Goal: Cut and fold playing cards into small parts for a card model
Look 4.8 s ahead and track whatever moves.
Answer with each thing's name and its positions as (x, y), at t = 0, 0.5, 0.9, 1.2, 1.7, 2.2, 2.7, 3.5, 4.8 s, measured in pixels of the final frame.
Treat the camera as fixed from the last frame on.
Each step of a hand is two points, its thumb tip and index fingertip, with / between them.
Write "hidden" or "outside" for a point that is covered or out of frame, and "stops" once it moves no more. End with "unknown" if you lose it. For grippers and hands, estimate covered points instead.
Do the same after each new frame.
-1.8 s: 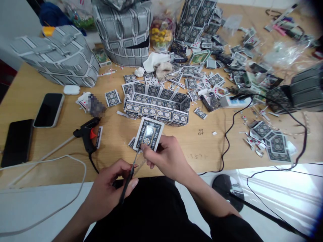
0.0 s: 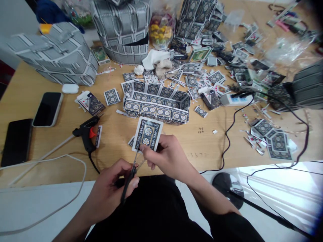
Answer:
playing card with dark patterned back: (147, 136) (148, 136) (148, 136) (148, 136) (148, 137) (149, 139) (149, 142) (148, 142) (146, 144)

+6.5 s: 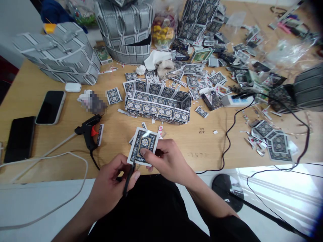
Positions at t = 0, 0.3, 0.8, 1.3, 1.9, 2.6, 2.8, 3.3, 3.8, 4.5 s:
black-handled scissors: (132, 169) (132, 168) (131, 167) (131, 167) (129, 169) (131, 169) (131, 170) (133, 169) (125, 147) (125, 149)
playing card with dark patterned back: (143, 147) (142, 148) (142, 148) (140, 150) (142, 153) (142, 155) (142, 155) (143, 154) (147, 147) (145, 143)
left hand: (136, 173)/(129, 174) (136, 170)/(129, 173) (136, 170)/(130, 170) (136, 170)/(130, 171) (138, 171)/(132, 175) (138, 171)/(132, 174) (138, 170)/(133, 174) (139, 170)/(135, 176) (132, 154)/(127, 151) (127, 160)/(127, 147)
right hand: (141, 151)/(148, 164) (141, 153)/(149, 165) (140, 153)/(145, 165) (138, 156)/(146, 163) (142, 145)/(146, 152) (142, 147)/(147, 154) (141, 148)/(147, 154) (142, 146)/(149, 154) (145, 138)/(148, 147) (145, 136)/(146, 141)

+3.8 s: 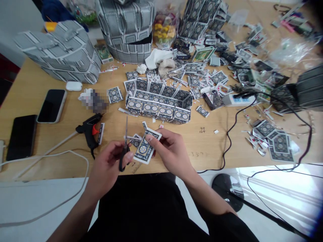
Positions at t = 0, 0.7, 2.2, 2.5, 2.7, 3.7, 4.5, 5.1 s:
black-handled scissors: (125, 146) (125, 148) (133, 150) (132, 150) (132, 150) (133, 151) (134, 151) (132, 149)
left hand: (132, 153)/(127, 150) (128, 158)/(127, 146) (129, 159)/(135, 147) (129, 160)/(134, 147) (128, 160)/(133, 147) (127, 160)/(134, 150) (127, 160)/(135, 150) (130, 160)/(132, 148)
right hand: (146, 136)/(149, 146) (146, 134)/(147, 140) (142, 145)/(143, 144) (142, 144)/(142, 145) (142, 144)/(142, 145) (143, 145)/(143, 144) (145, 144)/(144, 146) (144, 142)/(144, 145)

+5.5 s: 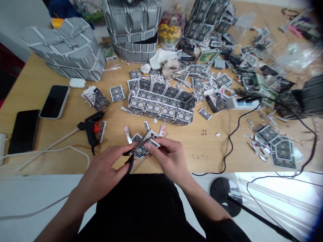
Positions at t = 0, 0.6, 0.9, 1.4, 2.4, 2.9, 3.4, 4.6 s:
playing card with dark patterned back: (145, 145) (146, 146) (146, 146) (147, 147) (146, 147) (146, 148) (146, 149) (145, 152)
left hand: (130, 158)/(134, 147) (128, 159)/(135, 148) (128, 159)/(136, 149) (128, 159)/(136, 149) (131, 160)/(137, 148) (131, 161)/(138, 150) (130, 162)/(138, 150) (130, 162)/(137, 153)
right hand: (142, 148)/(141, 145) (142, 148)/(141, 147) (142, 148)/(141, 147) (142, 148)/(142, 147) (147, 145)/(147, 148) stops

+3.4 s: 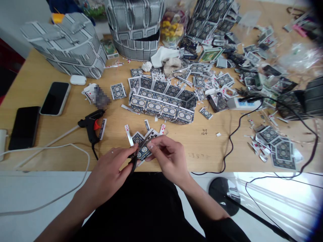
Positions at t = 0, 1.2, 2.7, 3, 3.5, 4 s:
black-handled scissors: (138, 149) (137, 151) (114, 136) (121, 137) (121, 137) (116, 136)
playing card with dark patterned back: (147, 147) (146, 150) (139, 144) (141, 149) (140, 152) (145, 142)
left hand: (130, 160)/(139, 148) (130, 159)/(138, 151) (132, 141)/(117, 138) (136, 147)/(123, 138) (136, 143)/(125, 139) (135, 141)/(124, 138)
right hand: (146, 145)/(148, 148) (146, 146)/(147, 148) (148, 144)/(149, 141) (144, 149)/(142, 145) (139, 152)/(139, 150) (140, 149)/(142, 140)

